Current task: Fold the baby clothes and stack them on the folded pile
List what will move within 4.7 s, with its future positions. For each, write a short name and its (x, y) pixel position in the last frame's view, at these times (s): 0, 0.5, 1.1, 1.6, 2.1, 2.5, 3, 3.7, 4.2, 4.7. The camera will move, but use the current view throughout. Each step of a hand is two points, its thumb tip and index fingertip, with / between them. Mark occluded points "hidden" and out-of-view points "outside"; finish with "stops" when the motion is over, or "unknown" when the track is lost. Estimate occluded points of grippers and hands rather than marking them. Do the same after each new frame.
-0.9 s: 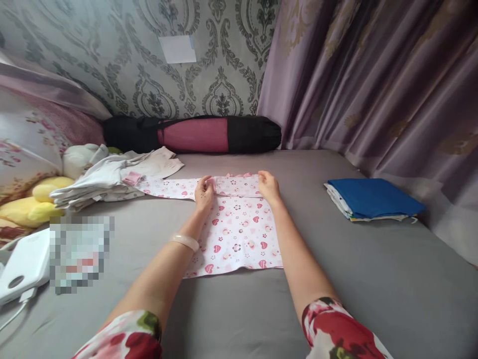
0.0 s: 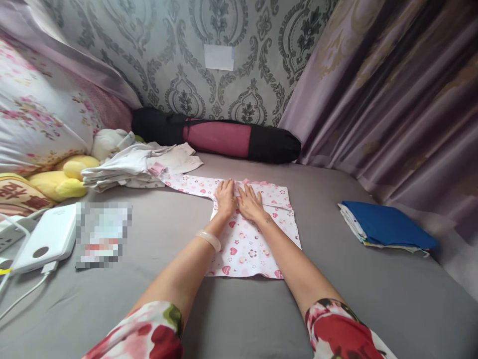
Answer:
left hand: (231, 195)/(235, 182) (236, 194)/(241, 186) (243, 194)/(243, 192) (247, 194)/(247, 188) (246, 195)/(243, 190) (248, 196)/(242, 189) (243, 192)/(238, 187) (230, 193)/(233, 179) (215, 185)/(219, 179) (212, 185)/(214, 178)
right hand: (239, 196)/(239, 187) (239, 196)/(239, 188) (269, 196)/(278, 190) (268, 192)/(270, 183) (265, 193)/(263, 185) (271, 192)/(277, 186) (265, 190)/(270, 182) (243, 191)/(244, 182) (227, 191)/(228, 183) (227, 187)/(225, 183)

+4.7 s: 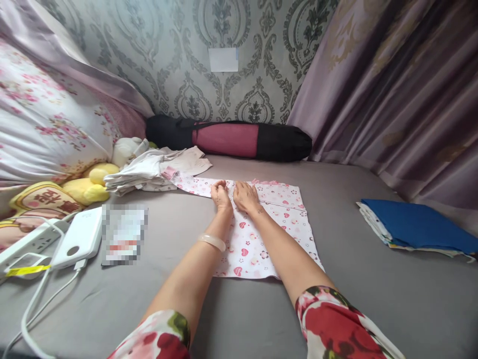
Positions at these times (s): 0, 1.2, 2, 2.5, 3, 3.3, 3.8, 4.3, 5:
left hand: (221, 186)/(223, 180) (181, 177)/(177, 178) (202, 156)/(202, 158) (235, 183)/(235, 179) (254, 195)/(258, 186) (259, 200)/(264, 192) (260, 197)/(264, 191) (248, 194)/(247, 187) (242, 189)/(237, 184)
right hand: (236, 188)/(234, 184) (226, 190)/(230, 183) (222, 200)/(231, 182) (267, 181)/(262, 177) (272, 174)/(256, 183) (262, 194)/(263, 188) (286, 189)/(290, 176) (292, 198)/(289, 189) (294, 198)/(286, 193)

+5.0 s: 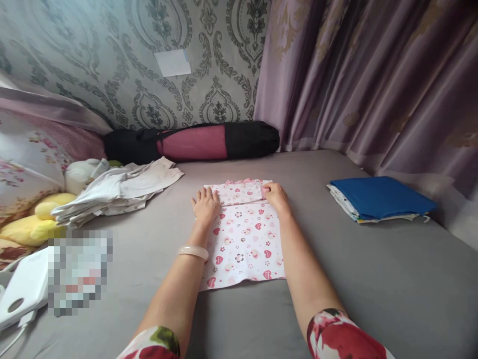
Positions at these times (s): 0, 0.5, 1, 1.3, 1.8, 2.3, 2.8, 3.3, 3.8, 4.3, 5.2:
left hand: (215, 193)/(211, 188) (228, 190)/(225, 182) (231, 193)/(226, 187) (221, 192)/(213, 187) (219, 189)/(211, 183) (220, 191)/(211, 186) (230, 195)/(225, 188) (233, 198)/(235, 189) (227, 199)/(232, 187) (230, 197)/(231, 187) (225, 194)/(217, 187)
right hand: (268, 192)/(261, 188) (244, 190)/(239, 183) (240, 194)/(243, 185) (251, 191)/(256, 182) (258, 186)/(263, 179) (258, 188)/(263, 181) (246, 192)/(250, 184) (238, 195)/(239, 186) (232, 199)/(231, 189) (236, 195)/(236, 186) (248, 192)/(253, 185)

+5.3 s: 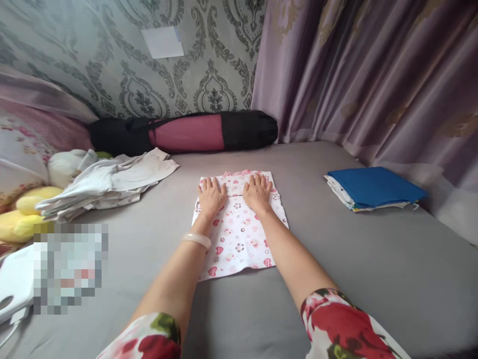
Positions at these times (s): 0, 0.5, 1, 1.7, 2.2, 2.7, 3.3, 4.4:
white baby shirt with pink print: (238, 219) (238, 219) (238, 219) (237, 224) (235, 214) (234, 203) (236, 191) (236, 191)
left hand: (223, 185)/(215, 178) (216, 208)/(205, 192) (195, 244)/(182, 241) (193, 263)/(179, 267) (175, 225)/(174, 221) (183, 198)/(185, 198) (195, 176)/(196, 178) (225, 193)/(215, 183)
right hand: (247, 183)/(251, 176) (248, 212)/(249, 195) (285, 235)/(286, 227) (293, 246)/(299, 251) (299, 216)/(294, 213) (277, 206)/(279, 187) (264, 188)/(269, 170) (257, 194)/(256, 183)

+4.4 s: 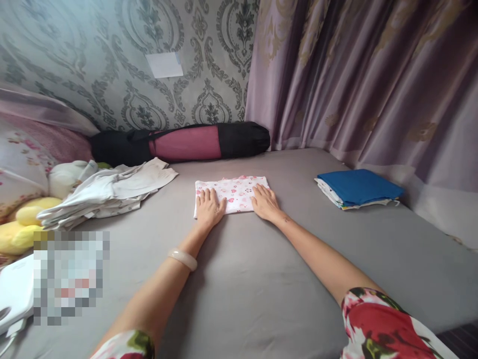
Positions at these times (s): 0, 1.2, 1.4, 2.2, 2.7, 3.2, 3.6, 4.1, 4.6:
left hand: (223, 198)/(213, 189) (232, 194)/(234, 183) (232, 193)/(233, 184) (224, 189)/(214, 184) (220, 194)/(212, 186) (212, 192)/(202, 186) (213, 191)/(203, 184) (221, 193)/(212, 185) (223, 192)/(215, 185)
right hand: (254, 197)/(252, 187) (234, 193)/(232, 184) (234, 192)/(232, 184) (249, 187)/(255, 180) (252, 188)/(258, 181) (257, 187)/(262, 180) (255, 186)/(259, 179) (250, 189)/(254, 181) (248, 188)/(252, 180)

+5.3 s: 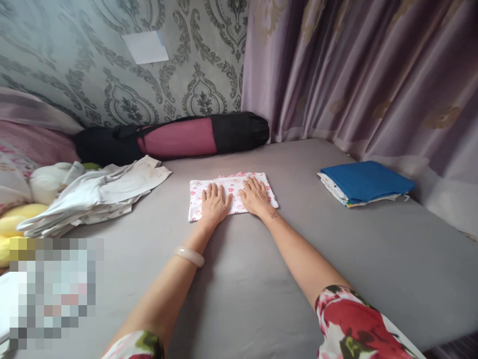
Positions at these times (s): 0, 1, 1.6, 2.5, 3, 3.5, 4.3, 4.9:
left hand: (230, 195)/(221, 186) (214, 204)/(212, 195) (186, 205)/(188, 198) (184, 210)/(188, 200) (184, 210)/(189, 200) (182, 210)/(188, 200) (186, 206)/(191, 197) (205, 210)/(206, 197)
right hand: (241, 190)/(244, 181) (236, 193)/(237, 183) (222, 193)/(225, 182) (209, 189)/(213, 180) (201, 194)/(204, 184) (188, 193)/(190, 183) (191, 203)/(192, 192) (209, 195)/(210, 185)

